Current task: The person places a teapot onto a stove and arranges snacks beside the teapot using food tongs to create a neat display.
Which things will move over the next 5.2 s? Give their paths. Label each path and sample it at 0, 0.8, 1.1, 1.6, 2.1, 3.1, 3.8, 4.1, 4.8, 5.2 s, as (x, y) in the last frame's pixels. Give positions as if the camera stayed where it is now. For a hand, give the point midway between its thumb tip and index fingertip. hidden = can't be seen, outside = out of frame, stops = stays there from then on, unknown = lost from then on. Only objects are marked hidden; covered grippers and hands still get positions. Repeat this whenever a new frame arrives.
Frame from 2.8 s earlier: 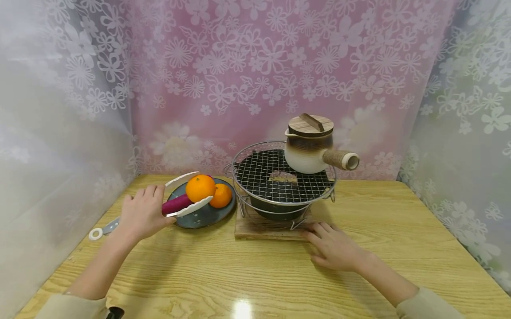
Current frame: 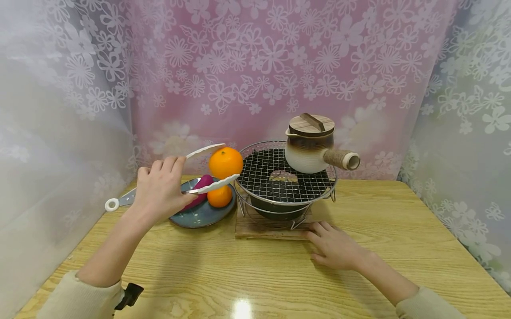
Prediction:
white-tipped metal food tongs: (200, 191) (207, 191) (210, 191) (216, 191) (224, 192) (244, 192) (262, 196) (267, 197) (278, 199) (282, 200)
orange: (226, 163) (234, 164) (236, 164) (243, 164) (252, 166) (274, 168) (290, 174) (296, 175) (306, 177) (310, 180)
left hand: (197, 179) (203, 178) (205, 177) (211, 175) (220, 175) (242, 175) (258, 178) (264, 180) (275, 181) (279, 182)

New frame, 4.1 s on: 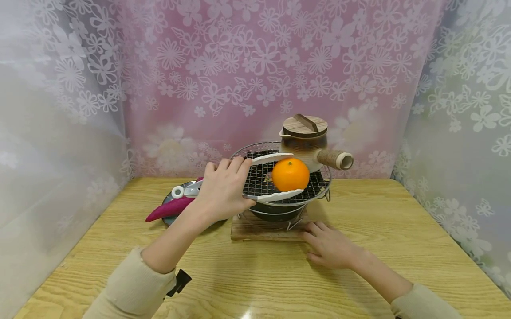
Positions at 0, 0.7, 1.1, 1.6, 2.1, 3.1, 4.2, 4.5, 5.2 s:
white-tipped metal food tongs: (262, 198) (273, 200) (277, 201) (280, 200) (280, 201) (276, 203) (252, 200) (246, 198) (233, 189)
orange: (291, 175) (301, 178) (304, 180) stops
left hand: (259, 181) (269, 182) (273, 183) (276, 183) (276, 184) (271, 186) (248, 183) (240, 181) (227, 177)

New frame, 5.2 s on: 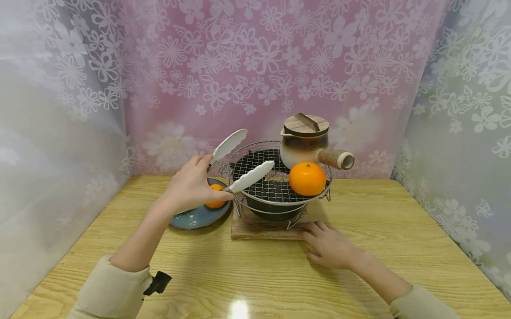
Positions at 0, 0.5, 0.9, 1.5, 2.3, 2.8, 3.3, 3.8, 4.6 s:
white-tipped metal food tongs: (234, 188) (225, 184) (217, 186) (207, 187) (200, 191) (197, 194) (196, 199) (194, 204) (197, 213)
left hand: (229, 176) (219, 172) (211, 175) (201, 177) (193, 183) (190, 188) (188, 192) (187, 198) (191, 204)

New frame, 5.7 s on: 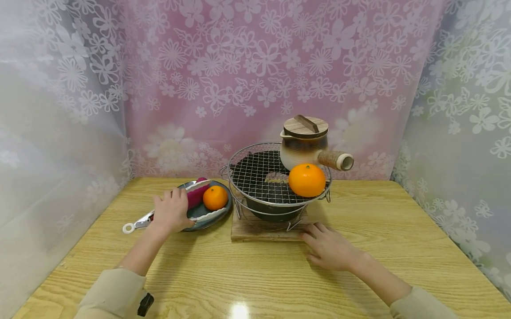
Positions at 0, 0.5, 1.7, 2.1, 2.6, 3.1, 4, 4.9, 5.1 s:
white-tipped metal food tongs: (200, 220) (200, 219) (199, 216) (198, 216) (197, 213) (193, 210) (188, 203) (187, 194) (187, 192)
orange: (215, 198) (215, 198) (215, 197) (215, 196) (214, 194) (210, 189) (207, 180) (206, 169) (206, 166)
left hand: (194, 208) (197, 208) (196, 208) (196, 208) (194, 205) (190, 203) (185, 195) (183, 185) (181, 182)

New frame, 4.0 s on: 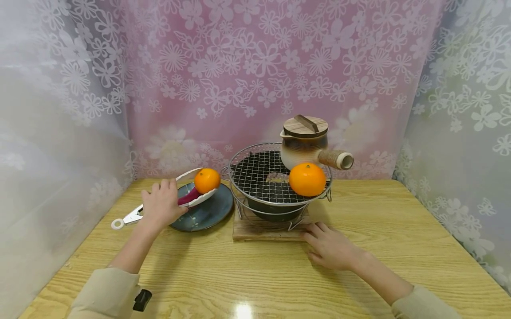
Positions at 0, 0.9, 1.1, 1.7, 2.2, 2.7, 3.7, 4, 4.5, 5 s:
white-tipped metal food tongs: (190, 204) (189, 194) (188, 192) (187, 189) (189, 187) (191, 184) (198, 185) (199, 187) (202, 188) (207, 190)
orange: (208, 181) (207, 169) (206, 167) (206, 163) (208, 159) (212, 157) (220, 158) (223, 158) (227, 160) (232, 162)
left hand: (187, 195) (184, 185) (182, 183) (181, 180) (182, 176) (185, 174) (192, 173) (194, 174) (198, 175) (203, 177)

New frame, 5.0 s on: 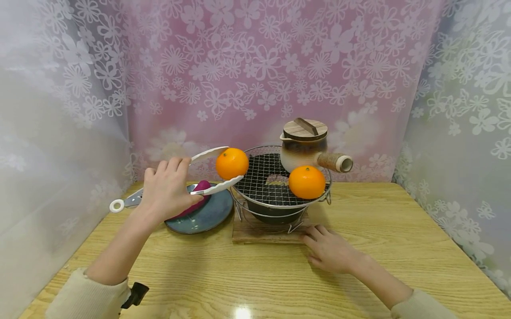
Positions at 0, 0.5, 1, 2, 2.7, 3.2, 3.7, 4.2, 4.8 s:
white-tipped metal food tongs: (207, 192) (211, 194) (215, 195) (225, 200) (229, 203) (231, 204) (233, 205) (234, 205) (237, 203)
orange: (232, 164) (236, 165) (242, 168) (255, 173) (259, 177) (261, 179) (263, 180) stops
left hand: (203, 178) (206, 179) (210, 180) (221, 184) (225, 186) (227, 188) (229, 188) (230, 188) (233, 186)

